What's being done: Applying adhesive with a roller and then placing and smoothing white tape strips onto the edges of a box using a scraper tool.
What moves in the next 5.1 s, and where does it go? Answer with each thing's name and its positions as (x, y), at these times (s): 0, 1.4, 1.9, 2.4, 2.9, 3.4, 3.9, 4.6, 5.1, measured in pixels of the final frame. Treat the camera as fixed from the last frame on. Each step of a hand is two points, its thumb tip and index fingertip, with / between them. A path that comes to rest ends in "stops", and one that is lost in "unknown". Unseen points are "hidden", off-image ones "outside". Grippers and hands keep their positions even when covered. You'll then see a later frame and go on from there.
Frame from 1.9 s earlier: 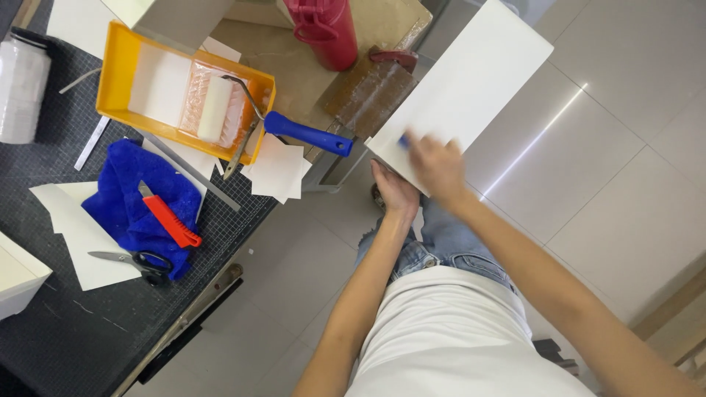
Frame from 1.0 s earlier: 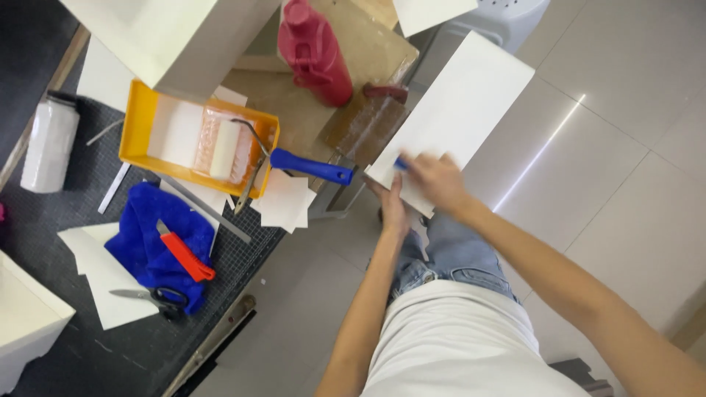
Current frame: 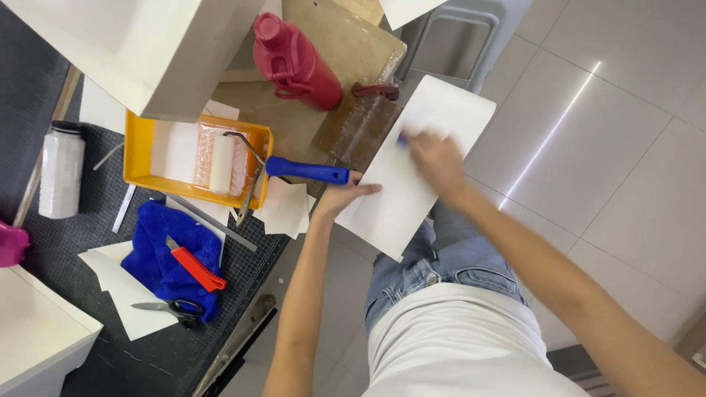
box wrapped in white paper strip: (410, 168) (420, 157) (422, 160) (423, 157) (414, 162) (395, 184) (389, 190) (394, 193) (425, 165)
blue plastic scraper: (404, 139) (401, 226) (421, 203) (457, 139) (479, 110) (443, 146) (420, 137) (372, 169) (386, 166)
left hand: (377, 192)/(370, 188) (387, 188)/(377, 185) (400, 185)/(388, 185) (401, 185)/(390, 181) (393, 188)/(383, 185) (369, 212)/(364, 209) (362, 215)/(361, 208) (361, 216)/(358, 214) (390, 190)/(379, 192)
right hand: (414, 151)/(407, 136) (417, 219)/(400, 215) (429, 203)/(426, 193) (457, 156)/(456, 140) (474, 129)/(478, 110) (445, 146)/(432, 143) (425, 136)/(409, 134) (384, 165)/(361, 168) (394, 164)/(372, 165)

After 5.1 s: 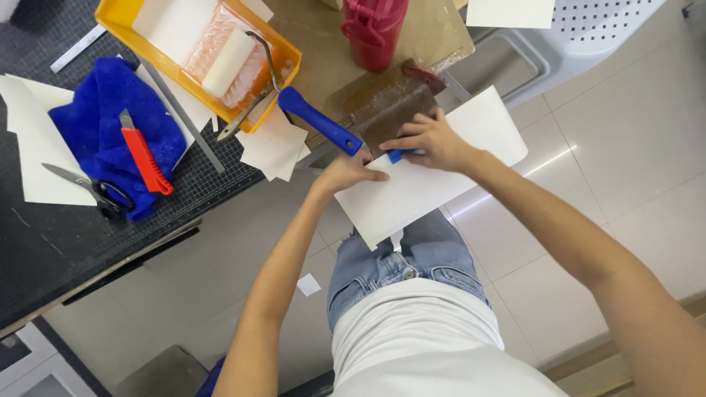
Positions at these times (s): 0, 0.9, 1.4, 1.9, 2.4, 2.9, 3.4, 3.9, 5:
box wrapped in white paper strip: (428, 171) (435, 169) (427, 172) (428, 170) (441, 167) (441, 172) (405, 174) (398, 179) (403, 181)
blue plastic scraper: (396, 154) (395, 158) (425, 144) (488, 124) (414, 189) (395, 220) (405, 206) (471, 163) (470, 121)
left hand: (386, 178)/(372, 173) (390, 179)/(371, 175) (388, 180)/(371, 176) (388, 179)/(372, 175) (395, 179)/(376, 175) (399, 183)/(381, 180) (361, 187)/(346, 187) (356, 190)/(342, 178) (444, 166)/(462, 130)
right hand: (404, 157)/(384, 147) (420, 160)/(416, 147) (438, 158)/(430, 140) (480, 142)/(485, 123) (433, 196)/(433, 180) (407, 215)/(408, 207) (410, 212)/(420, 199) (474, 165)/(472, 154) (465, 129)/(461, 125)

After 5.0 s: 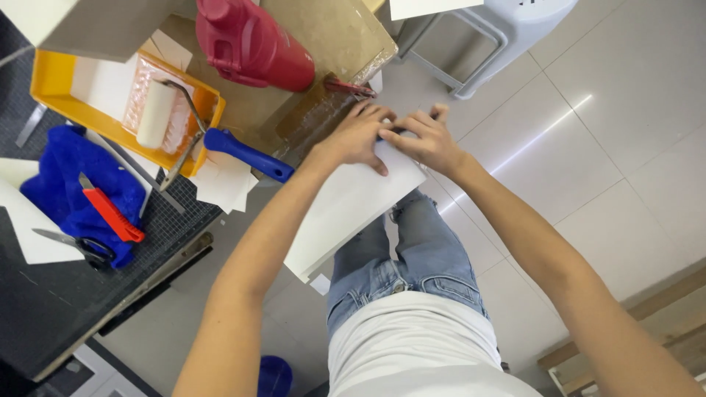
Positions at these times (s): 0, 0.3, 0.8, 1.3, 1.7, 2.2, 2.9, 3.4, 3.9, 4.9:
blue plastic scraper: (395, 131) (412, 169) (395, 155) (376, 132) (378, 134) (410, 170) (434, 162) (431, 159) (419, 144) (390, 132)
left hand: (386, 176)/(400, 136) (378, 170)/(392, 139) (379, 170)/(391, 134) (379, 171)/(388, 131) (381, 170)/(387, 132) (379, 168)/(388, 137) (393, 183)/(407, 155) (397, 184)/(399, 146) (382, 168)/(385, 132) (378, 163)/(378, 122)
right hand: (392, 140)/(386, 137) (422, 166)/(410, 162) (403, 157)/(393, 156) (386, 137)/(376, 134) (389, 139)/(377, 132) (413, 167)/(398, 161) (428, 171)/(428, 147) (423, 169)/(423, 143) (411, 154)/(413, 129) (393, 138)/(381, 127)

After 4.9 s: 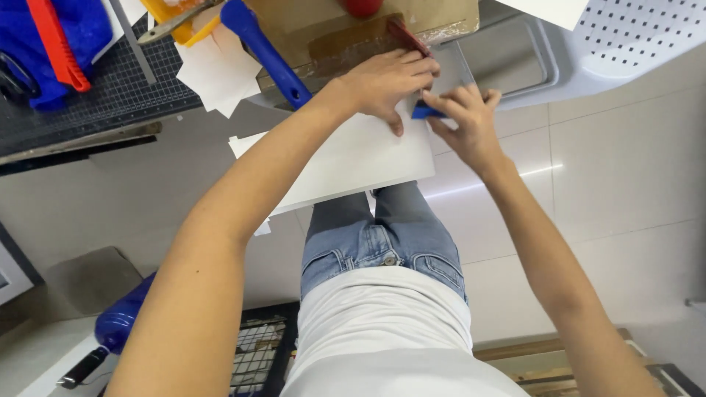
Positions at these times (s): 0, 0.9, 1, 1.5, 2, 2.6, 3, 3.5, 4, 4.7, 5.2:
box wrapped in white paper strip: (342, 154) (326, 154) (327, 152) (325, 153) (390, 139) (404, 133) (402, 131) (398, 135) (402, 133) (407, 128) (406, 134)
blue plastic scraper: (427, 110) (357, 109) (342, 113) (399, 120) (441, 109) (362, 130) (359, 125) (430, 115) (386, 136) (345, 141) (391, 116)
left hand: (397, 135)/(419, 93) (413, 173)/(415, 149) (414, 173)/(416, 153) (287, 163)/(237, 143) (333, 150)/(303, 130) (343, 143)/(316, 119) (306, 127)/(319, 120) (305, 125)/(318, 120) (309, 124)/(318, 119) (314, 123)/(319, 118) (313, 119)/(338, 110)
right hand: (425, 118)/(423, 100) (358, 116)/(342, 98) (345, 122)/(327, 102) (398, 124)/(401, 90) (435, 114)/(452, 89) (367, 129)/(372, 104) (360, 130)/(365, 106) (417, 122)/(429, 97) (394, 136)/(398, 111) (356, 145)/(357, 129) (395, 135)/(397, 121)

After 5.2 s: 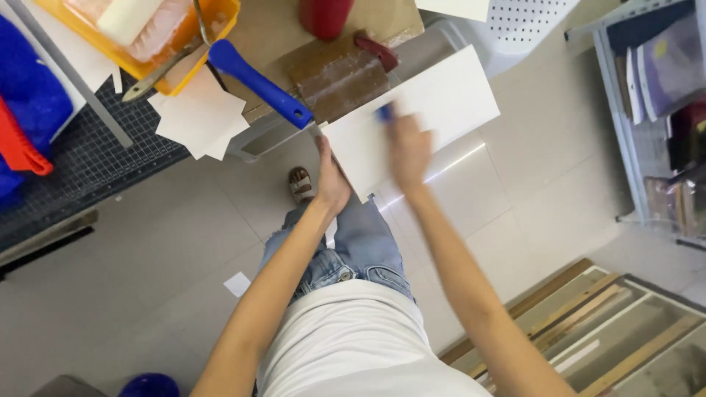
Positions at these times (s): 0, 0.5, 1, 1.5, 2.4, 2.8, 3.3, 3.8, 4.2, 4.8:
box wrapped in white paper strip: (410, 121) (446, 108) (470, 112) (452, 115) (484, 87) (467, 107) (453, 131) (459, 135) (461, 139) (426, 167)
blue plastic scraper: (385, 114) (476, 115) (481, 114) (410, 171) (427, 175) (467, 144) (477, 139) (463, 144) (453, 153) (428, 174)
left hand: (328, 128)/(337, 121) (359, 128)/(325, 120) (362, 133)/(347, 124) (363, 142)/(360, 136) (385, 168)/(352, 153) (363, 172)/(337, 152) (401, 173)/(393, 133) (456, 141)/(462, 107) (471, 129)/(479, 98) (446, 145)/(434, 104)
right hand: (392, 129)/(392, 117) (471, 126)/(491, 107) (496, 122)/(514, 108) (439, 148)/(426, 152) (461, 133)/(442, 147) (489, 110)/(482, 99) (501, 115)/(493, 99) (493, 123)/(487, 105) (483, 131)/(479, 110) (446, 155)/(436, 132)

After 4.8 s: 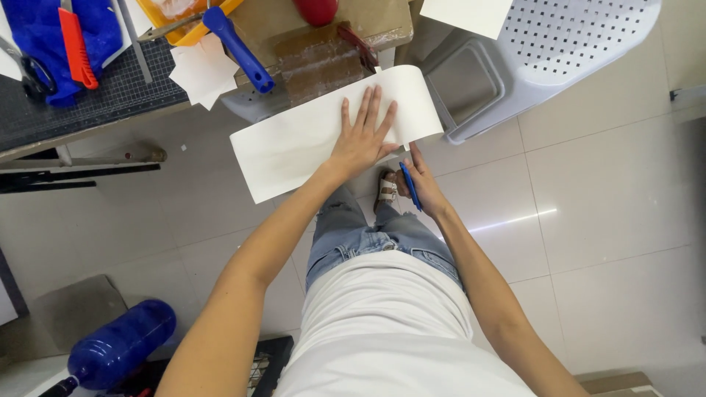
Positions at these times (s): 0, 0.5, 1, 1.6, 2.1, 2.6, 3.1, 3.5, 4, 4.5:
box wrapped in white paper strip: (322, 138) (319, 139) (327, 129) (283, 146) (277, 143) (257, 148) (257, 148) (257, 148) (257, 148) (290, 150)
blue plastic scraper: (410, 185) (423, 173) (427, 154) (255, 250) (311, 55) stops
small wooden-handled brush: (168, 28) (168, 28) (168, 28) (168, 28) (168, 28) (144, 8) outside outside outside hidden
left hand: (401, 146)/(398, 105) (397, 157)/(393, 105) (288, 155)/(268, 124) (251, 179)/(232, 164) (276, 203)/(271, 194) (253, 239)/(252, 234) (249, 256)/(254, 256) (245, 244)/(251, 243) (269, 257)/(274, 255) (371, 175)/(362, 155)
right hand: (405, 159)/(405, 136) (418, 142)/(404, 139) (417, 127)/(413, 143) (203, 233)/(195, 223) (213, 28)/(217, 14) (146, 6)/outside outside outside outside unknown

